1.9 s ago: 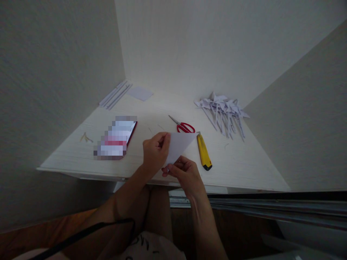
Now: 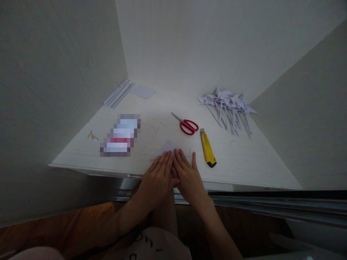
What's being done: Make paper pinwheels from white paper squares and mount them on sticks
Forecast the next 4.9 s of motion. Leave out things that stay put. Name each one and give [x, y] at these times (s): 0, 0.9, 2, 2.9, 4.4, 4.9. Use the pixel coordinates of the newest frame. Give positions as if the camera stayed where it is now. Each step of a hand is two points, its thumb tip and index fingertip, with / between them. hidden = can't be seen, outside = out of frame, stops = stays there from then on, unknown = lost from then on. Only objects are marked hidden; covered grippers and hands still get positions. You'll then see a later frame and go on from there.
white paper square: [169, 149] [171, 148] [172, 148] [182, 153] [175, 147] [179, 149]
left hand: [180, 178]/[174, 158] [193, 173]/[183, 154] [177, 169]/[174, 150] [172, 157]/[173, 157] [175, 140]/[180, 149] [177, 149]/[177, 153]
right hand: [174, 170]/[169, 154] [186, 168]/[186, 154] [175, 170]/[175, 154] [196, 167]/[190, 156] [187, 147]/[177, 140] [183, 145]/[179, 142]

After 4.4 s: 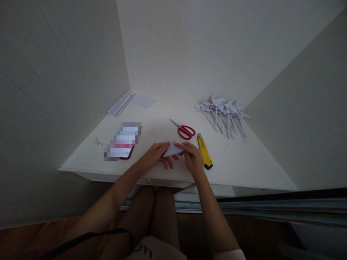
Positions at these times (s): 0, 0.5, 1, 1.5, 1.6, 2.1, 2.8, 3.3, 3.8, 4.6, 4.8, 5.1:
white paper square: [173, 150] [177, 151] [178, 151] [179, 151] [178, 151] [179, 152] [179, 158] [174, 158] [174, 161] [173, 159] [172, 156] [173, 156]
left hand: [172, 143]/[177, 152] [174, 152]/[175, 156] [173, 150]/[173, 148] [173, 149]/[174, 149] [173, 149]/[173, 150] [174, 150]/[173, 152] [173, 154]/[174, 157] [164, 160]/[169, 161] [165, 162]/[168, 162] [170, 156]/[166, 160] [168, 152]/[165, 156] [163, 150]/[162, 154]
right hand: [184, 150]/[175, 144] [180, 148]/[177, 145] [185, 145]/[182, 144] [184, 145]/[183, 144] [184, 145]/[183, 144] [184, 146]/[182, 143] [186, 155]/[183, 151] [189, 157]/[186, 155] [180, 157]/[178, 157] [176, 160]/[179, 168] [177, 162]/[177, 167] [181, 167]/[182, 167]

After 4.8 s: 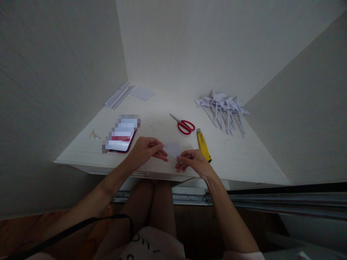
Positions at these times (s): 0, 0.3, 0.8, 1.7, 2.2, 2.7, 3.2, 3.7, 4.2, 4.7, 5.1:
white paper square: [172, 150] [173, 151] [169, 151] [171, 156] [172, 158] [171, 155] [171, 154] [172, 154] [169, 157] [172, 152] [176, 136]
left hand: [168, 146]/[165, 150] [163, 144]/[162, 148] [163, 148]/[162, 154] [167, 158]/[175, 150] [171, 160]/[174, 148] [170, 153]/[174, 144] [161, 156]/[164, 143] [187, 161]/[180, 147] [168, 177]/[161, 156] [162, 155]/[170, 143] [170, 131]/[167, 119]
right hand: [177, 157]/[177, 161] [181, 161]/[182, 161] [173, 159]/[171, 148] [170, 163]/[169, 147] [180, 182]/[175, 167] [171, 163]/[171, 149] [179, 172]/[179, 157] [181, 170]/[177, 159] [177, 170]/[180, 157] [178, 161]/[177, 151] [181, 141]/[178, 144]

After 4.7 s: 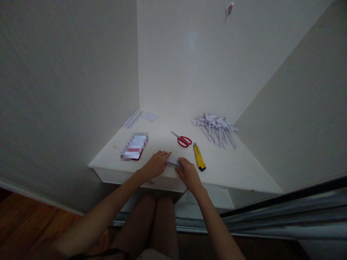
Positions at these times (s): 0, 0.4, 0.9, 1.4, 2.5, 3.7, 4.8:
white paper square: [173, 160] [176, 147] [178, 119] [178, 124] [180, 127] [173, 118] [178, 122]
red-handled scissors: [182, 139] [182, 139] [182, 139] [182, 139] [182, 139] [186, 129] [194, 126]
left hand: [165, 162]/[172, 153] [171, 144]/[169, 135] [181, 122]/[176, 115] [176, 126]/[177, 117] [179, 125]/[173, 116] [171, 124]/[171, 116] [172, 119]/[171, 113]
right hand: [178, 167]/[177, 159] [180, 151]/[178, 154] [179, 124]/[178, 125] [180, 127]/[182, 118] [188, 124]/[187, 129] [187, 133]/[187, 132] [186, 125]/[191, 125]

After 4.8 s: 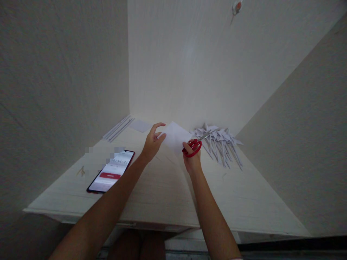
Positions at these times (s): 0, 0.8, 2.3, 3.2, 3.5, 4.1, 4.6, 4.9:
white paper square: [174, 137] [160, 128] [163, 129] [164, 127] [164, 127] stops
red-handled scissors: [196, 144] [177, 153] [173, 157] [173, 156] [173, 156] stops
left hand: [166, 134]/[165, 125] [157, 134]/[157, 127] [160, 134]/[160, 128] [159, 134]/[159, 127] [158, 133]/[159, 126] stops
right hand: [184, 143]/[190, 142] [172, 155]/[172, 156] [179, 153]/[166, 164] [179, 153]/[169, 163] [178, 152]/[169, 163] [175, 152]/[170, 163] stops

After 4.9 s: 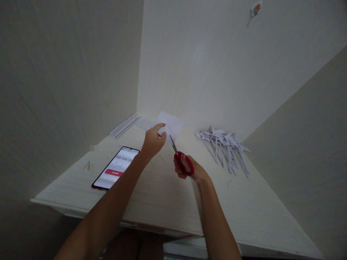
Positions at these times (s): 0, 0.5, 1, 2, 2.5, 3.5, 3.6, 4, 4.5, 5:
white paper square: [170, 125] [168, 125] [168, 125] [164, 124] [178, 142] [175, 130] [174, 129] [171, 125] stops
red-handled scissors: [179, 156] [178, 156] [178, 156] [189, 153] [193, 148] [189, 148] [189, 148] [189, 148] [184, 152] [186, 148]
left hand: [164, 133]/[165, 125] [163, 132]/[165, 124] [163, 132]/[165, 125] [158, 132]/[161, 124] [171, 139]/[173, 124] [173, 134]/[171, 143] [171, 133]/[169, 142] [166, 131]/[165, 139] stops
right hand: [181, 153]/[176, 165] [180, 153]/[175, 166] [179, 153]/[176, 167] [189, 151]/[187, 162] [183, 149]/[189, 149] [185, 150]/[186, 152] [184, 153]/[188, 153] [186, 152]/[188, 149] [176, 156]/[180, 153] [177, 152]/[183, 149]

